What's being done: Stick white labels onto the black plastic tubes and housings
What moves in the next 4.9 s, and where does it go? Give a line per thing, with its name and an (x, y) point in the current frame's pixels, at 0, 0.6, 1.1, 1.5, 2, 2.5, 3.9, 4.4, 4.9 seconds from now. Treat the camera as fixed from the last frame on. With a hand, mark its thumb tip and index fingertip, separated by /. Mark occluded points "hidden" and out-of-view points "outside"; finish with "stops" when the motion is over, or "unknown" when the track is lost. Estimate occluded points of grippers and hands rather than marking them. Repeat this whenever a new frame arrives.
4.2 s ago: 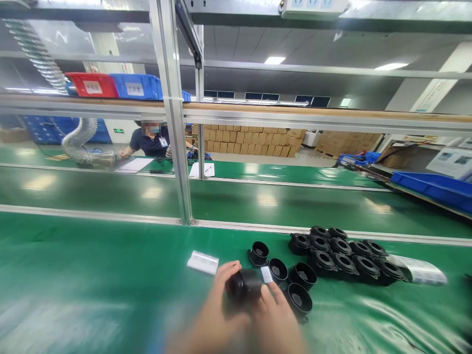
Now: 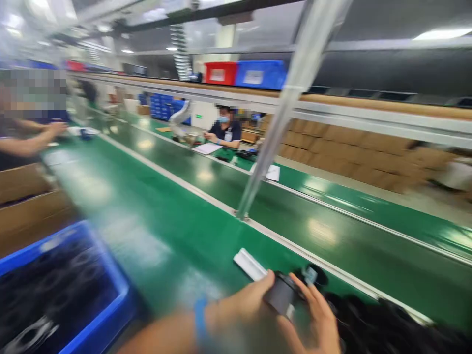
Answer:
black plastic tube housing: hidden (295, 303) (266, 275) (264, 273) (264, 269) (271, 273) (285, 292) (288, 296) (300, 309)
small white label: hidden (326, 280) (421, 348) (339, 337) outside outside hidden hidden hidden

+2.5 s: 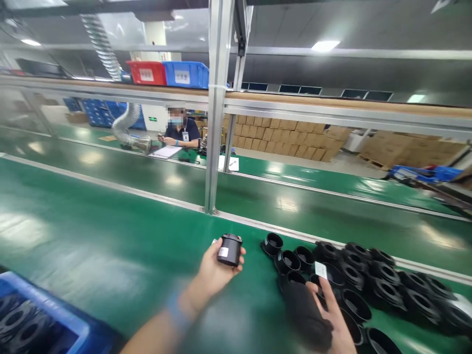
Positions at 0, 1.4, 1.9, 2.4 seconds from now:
black plastic tube housing: (230, 250) (247, 261) (249, 263) (253, 268)
black plastic tube housing: (307, 315) hidden hidden outside
small white label: (321, 269) hidden hidden outside
left hand: (223, 238)/(239, 239) (249, 279)/(250, 247) (247, 279)/(248, 246) (254, 278)/(254, 259)

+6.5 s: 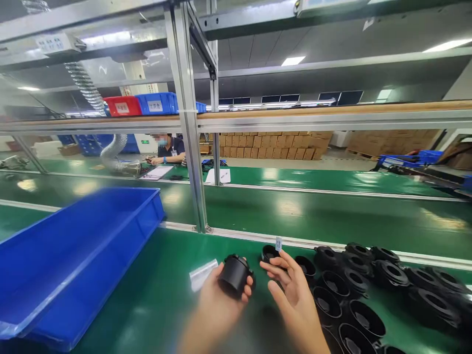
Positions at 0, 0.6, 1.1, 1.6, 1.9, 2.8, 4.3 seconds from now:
black plastic tube housing: (234, 275) (242, 281) (254, 294) (243, 285) (239, 279) (237, 282) (242, 287)
small white label: (278, 244) (260, 250) (263, 252) (265, 258) (263, 281) (252, 285) (250, 300)
left hand: (227, 262)/(247, 270) (233, 269)/(254, 274) (244, 282)/(259, 282) (236, 272)/(241, 262) (231, 266)/(239, 265) (232, 270)/(238, 264) (238, 283)/(237, 265)
right hand: (273, 277)/(280, 254) (254, 289)/(263, 259) (256, 306)/(267, 264) (270, 282)/(270, 265) (269, 282)/(269, 288) (255, 279)/(258, 291) (252, 293)/(258, 310)

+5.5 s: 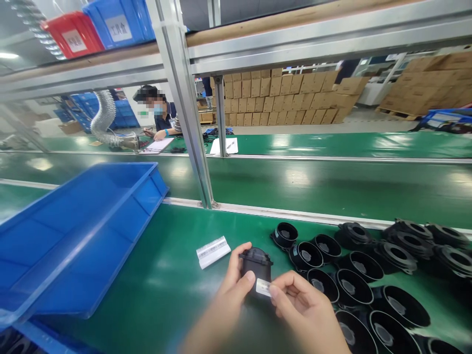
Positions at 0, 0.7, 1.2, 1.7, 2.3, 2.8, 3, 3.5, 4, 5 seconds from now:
black plastic tube housing: (257, 270) (257, 271) (256, 271) (257, 270) (256, 270) (245, 260) (250, 265) (251, 268) (250, 267) (253, 271)
small white label: (264, 288) (263, 288) (264, 289) (263, 289) (265, 290) (247, 271) (252, 275) (255, 280) (259, 283) (269, 287)
left hand: (252, 270)/(249, 246) (252, 272)/(249, 247) (253, 273)/(249, 247) (250, 273)/(247, 247) (257, 277)/(249, 247) (243, 257)/(239, 237) (246, 260)/(245, 240) (242, 260)/(244, 240) (246, 267)/(244, 242) (246, 263)/(246, 244)
right hand: (270, 282)/(273, 296) (270, 285)/(272, 299) (268, 284)/(272, 299) (267, 284)/(273, 300) (267, 284)/(271, 299) (284, 275)/(283, 276) (269, 286)/(272, 255) (273, 280)/(272, 278) (265, 282)/(265, 294) (273, 284)/(276, 302)

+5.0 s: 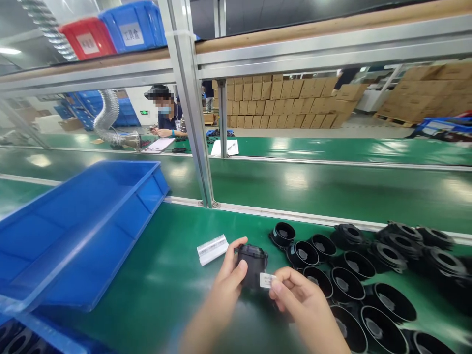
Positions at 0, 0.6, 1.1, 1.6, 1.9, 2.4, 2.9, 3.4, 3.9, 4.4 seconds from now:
black plastic tube housing: (252, 266) (253, 266) (252, 265) (252, 265) (252, 266) (252, 265) (252, 266) (243, 257) (248, 263) (246, 264)
small white label: (268, 281) (261, 282) (259, 281) (258, 281) (259, 282) (258, 281) (261, 282) (247, 265) (258, 280) (262, 284)
left hand: (247, 258)/(246, 241) (246, 260)/(245, 242) (247, 261)/(245, 243) (247, 262)/(244, 243) (246, 262)/(243, 242) (248, 266)/(243, 243) (255, 272)/(245, 243) (241, 252)/(238, 235) (248, 269)/(240, 240) (252, 272)/(233, 242)
right hand: (271, 278)/(274, 296) (266, 280)/(269, 296) (265, 280)/(268, 296) (264, 279)/(267, 296) (264, 281)/(267, 295) (264, 280)/(267, 296) (264, 279)/(268, 297) (285, 270)/(288, 254) (270, 282)/(268, 283) (273, 282)/(270, 295)

